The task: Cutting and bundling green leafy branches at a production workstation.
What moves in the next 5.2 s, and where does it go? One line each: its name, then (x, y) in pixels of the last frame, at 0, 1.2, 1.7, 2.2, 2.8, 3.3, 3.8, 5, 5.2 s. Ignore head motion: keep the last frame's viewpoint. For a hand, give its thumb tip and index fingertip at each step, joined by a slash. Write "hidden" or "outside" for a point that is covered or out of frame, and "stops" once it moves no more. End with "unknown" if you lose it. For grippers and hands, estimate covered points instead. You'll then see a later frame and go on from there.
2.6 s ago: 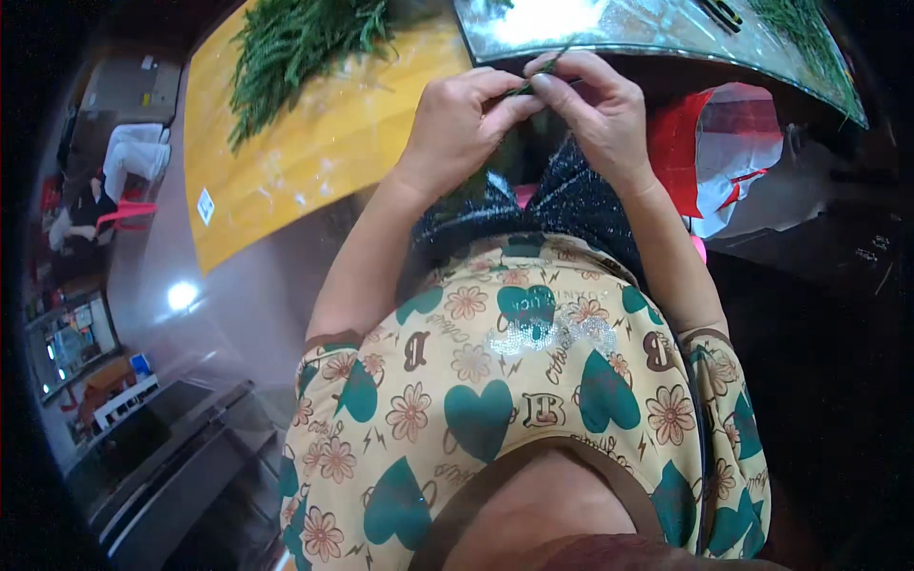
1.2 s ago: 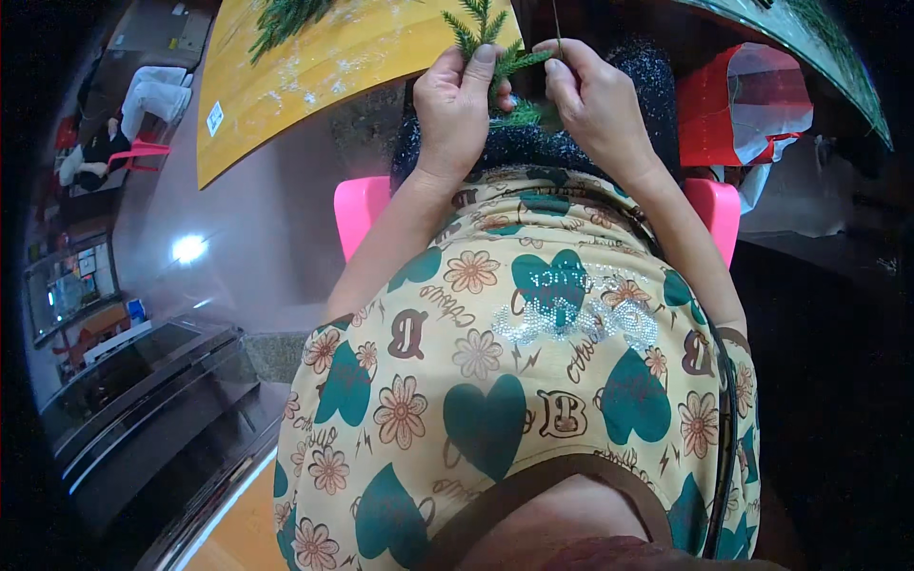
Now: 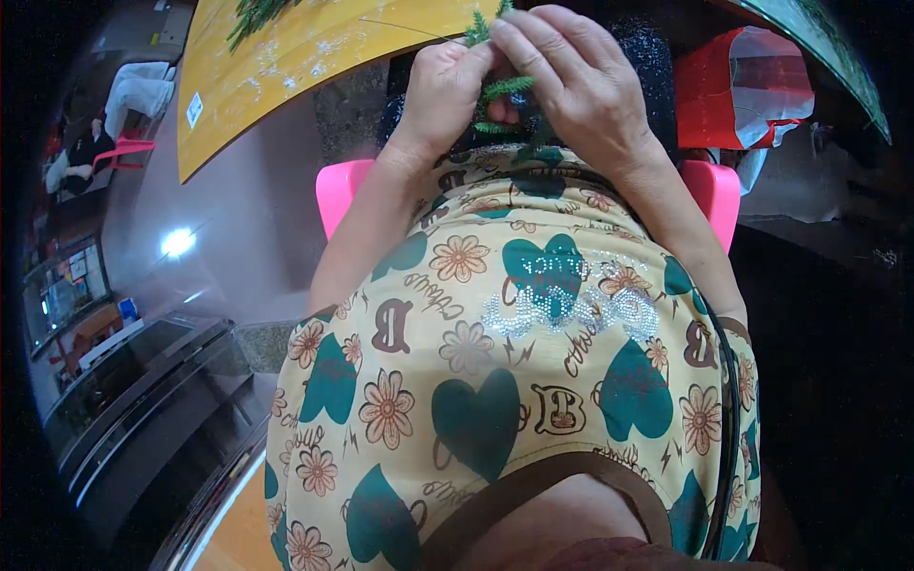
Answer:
green sprig with wire stem: (503, 89) (522, 89) (518, 85) (516, 95) (519, 86) (506, 75) outside hidden hidden
left hand: (500, 43)/(515, 73) (517, 44)/(517, 78) (503, 44)/(510, 70) (505, 43)/(508, 66) (512, 45)/(519, 63) (501, 47)/(505, 72) outside (455, 15)/outside (474, 4)/outside
right hand: (514, 56)/(508, 31) (542, 66)/(544, 55) (541, 61)/(547, 46) (542, 64)/(521, 35) (569, 53)/(554, 87) (537, 73)/(539, 51) outside outside outside

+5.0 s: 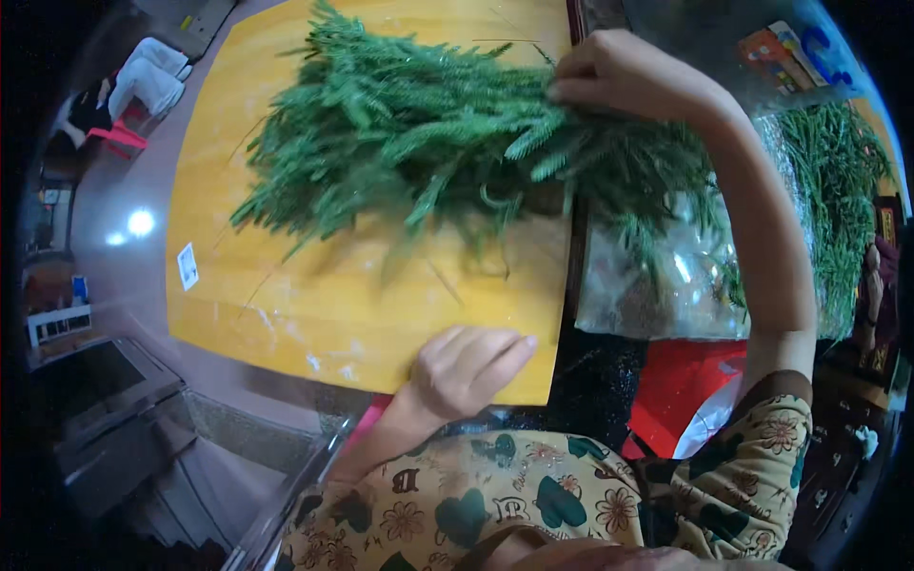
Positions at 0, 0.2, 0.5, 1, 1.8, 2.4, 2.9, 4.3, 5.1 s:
green sprig with wire stem: hidden hidden outside (571, 343) (533, 374) (547, 380) (567, 385) (517, 415) (531, 425)
left hand: (508, 357)/(530, 343) (529, 355)/(553, 345) (546, 368)/(563, 360) (539, 338)/(558, 319) (529, 338)/(531, 329) (536, 346)/(543, 331) (558, 378)/(561, 361) (539, 380)/(529, 395) (563, 408)/(559, 406)
right hand: (551, 80)/(558, 75) (465, 17)/(475, 5) outside (610, 386)/(617, 373) (542, 437)/(536, 438) (584, 391)/(584, 369) (608, 372)/(612, 357) (549, 408)/(564, 392) (556, 415)/(557, 397)

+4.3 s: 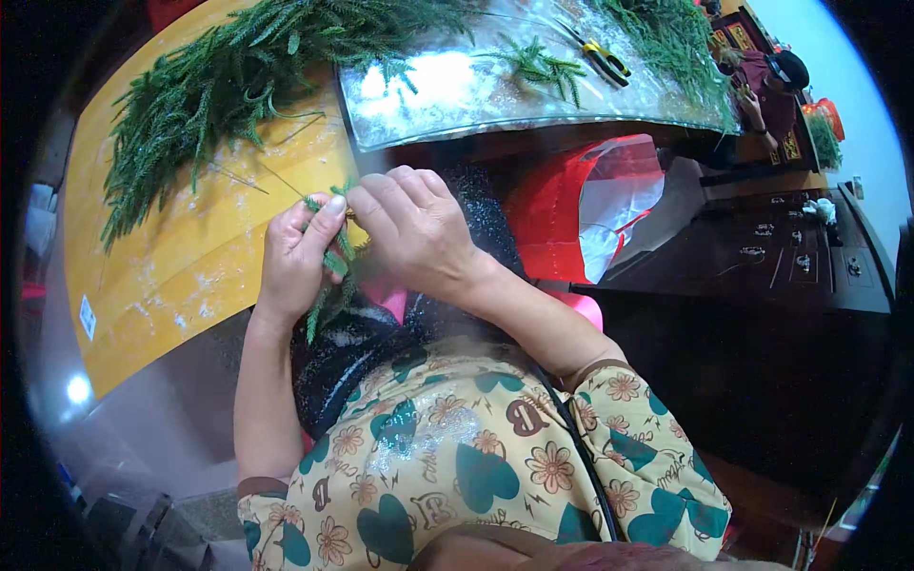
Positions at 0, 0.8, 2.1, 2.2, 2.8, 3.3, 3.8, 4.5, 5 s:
green sprig with wire stem: (540, 66) (540, 66) (540, 66) (540, 66) (540, 66) (540, 66) (540, 66) (540, 66) (443, 159)
green sprig with wire stem: (337, 250) (374, 243) (377, 230) (380, 236) (350, 262) (338, 254) (349, 249) (517, 83) (536, 173)
left hand: (335, 199)/(340, 226) (360, 200)/(369, 213) (346, 179)/(359, 216) (349, 181)/(360, 219) (342, 217)/(341, 222) (327, 205)/(344, 225) (316, 199)/(353, 233) (355, 203)/(372, 198) (368, 184)/(381, 174)
right hand: (368, 229)/(361, 193) (377, 229)/(368, 211) (381, 194)/(373, 169) (382, 197)/(372, 174) (362, 247)/(351, 242) (363, 222)/(374, 223) (380, 218)/(388, 208) (536, 70)/(549, 59) (496, 147)/(488, 133)

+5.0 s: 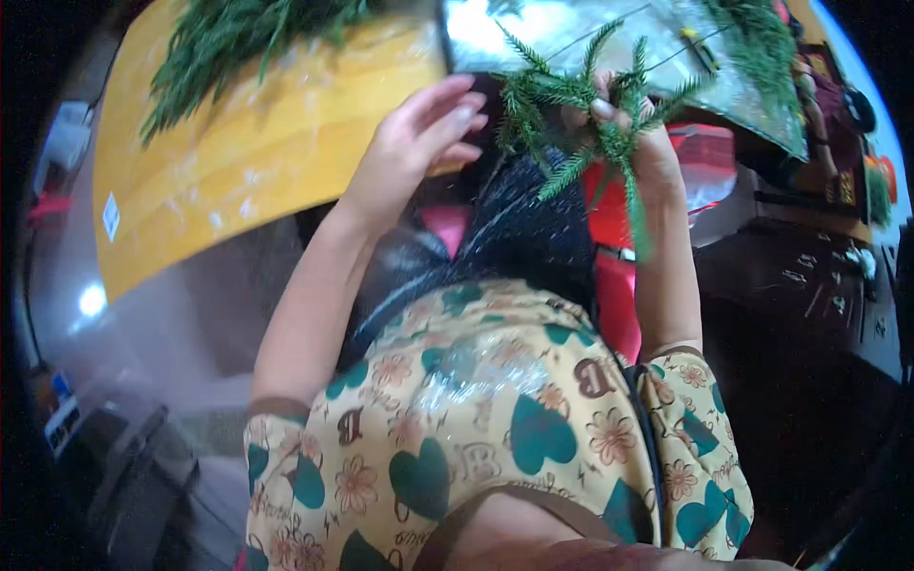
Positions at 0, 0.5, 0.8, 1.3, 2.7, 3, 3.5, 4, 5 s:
green sprig with wire stem: (536, 97) (454, 113) (463, 129) (481, 153) (665, 30) stops
green sprig with wire stem: (617, 136) (561, 117) (490, 111) (493, 149) (669, 32) stops
green sprig with wire stem: hidden hidden hidden hidden hidden hidden outside (401, 105) (438, 118)
left hand: (458, 102)/(468, 99) (433, 93)/(453, 98) (451, 106)/(464, 104) (484, 142)/(488, 122) (480, 140)/(486, 114) (468, 133)/(474, 111) (468, 126)/(475, 106) (400, 79)/(422, 65) (422, 89)/(435, 90)
right hand: (596, 97)/(588, 82) (562, 102)/(552, 97) (500, 113)/(513, 85) (506, 140)/(508, 111) outside outside unknown

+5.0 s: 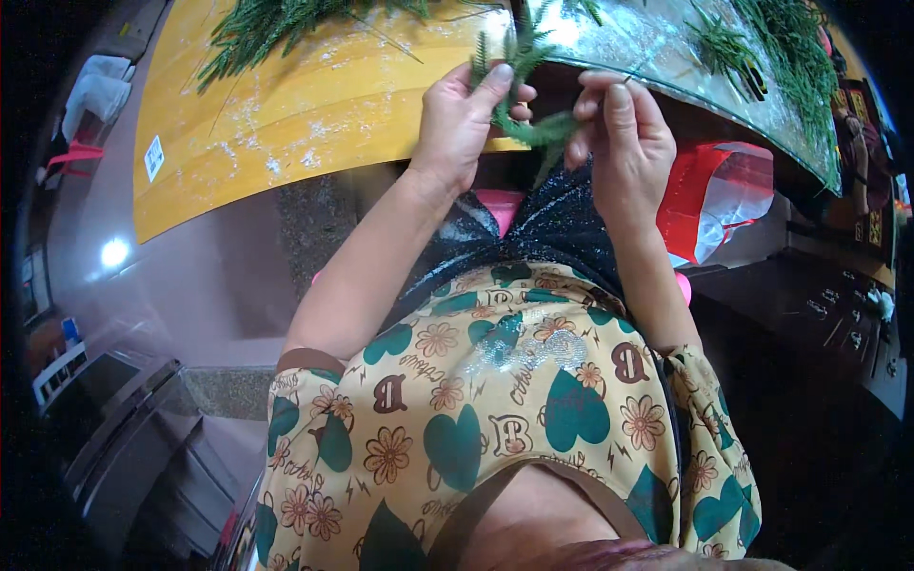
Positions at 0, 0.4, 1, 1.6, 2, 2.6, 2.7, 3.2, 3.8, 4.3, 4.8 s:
green sprig with wire stem: (520, 97) (533, 103) (537, 114) (531, 121) (531, 137) (552, 144) (547, 143) (533, 130) (535, 126) (506, 124) (731, 45)
left hand: (505, 68)/(516, 72) (520, 71)/(526, 89) (538, 91)/(534, 110) (525, 80)/(525, 106) (540, 87)/(537, 119) (561, 103)/(547, 130) (564, 115)/(547, 127) (529, 82)/(535, 108) (524, 85)/(521, 103) (497, 75)/(502, 108) (533, 94)/(537, 89)
right hand: (614, 90)/(583, 82) (578, 83)/(572, 72) (560, 117)/(556, 107) (550, 100)/(541, 78) (548, 135)/(543, 112) (559, 112)/(560, 120) (559, 108)/(554, 121) (565, 96)/(574, 66) (545, 121)/(537, 127) (540, 117)/(552, 115) (759, 40)/(757, 46)

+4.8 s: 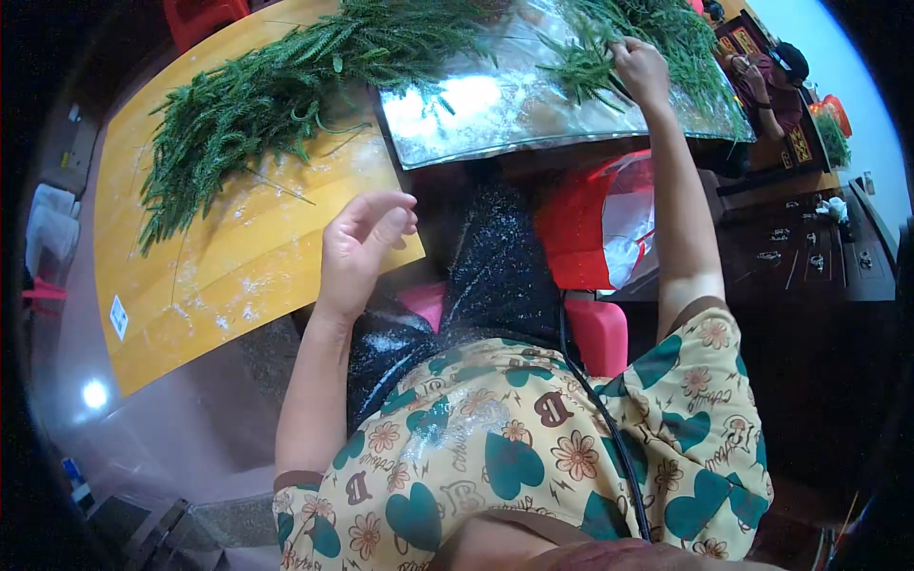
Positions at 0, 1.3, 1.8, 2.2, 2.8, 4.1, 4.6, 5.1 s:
green sprig with wire stem: hidden hidden hidden (367, 187) (411, 190) (386, 238) (395, 224) (402, 227)
left hand: (402, 211)/(408, 201) (419, 205)/(425, 199) (413, 204)/(421, 200) (342, 180)/(363, 162) (342, 180)/(376, 176) (355, 184)/(359, 174) (352, 182)/(353, 175) (386, 197)/(396, 198)
right hand: (614, 43)/(615, 49) (327, 23)/(335, 21) unknown

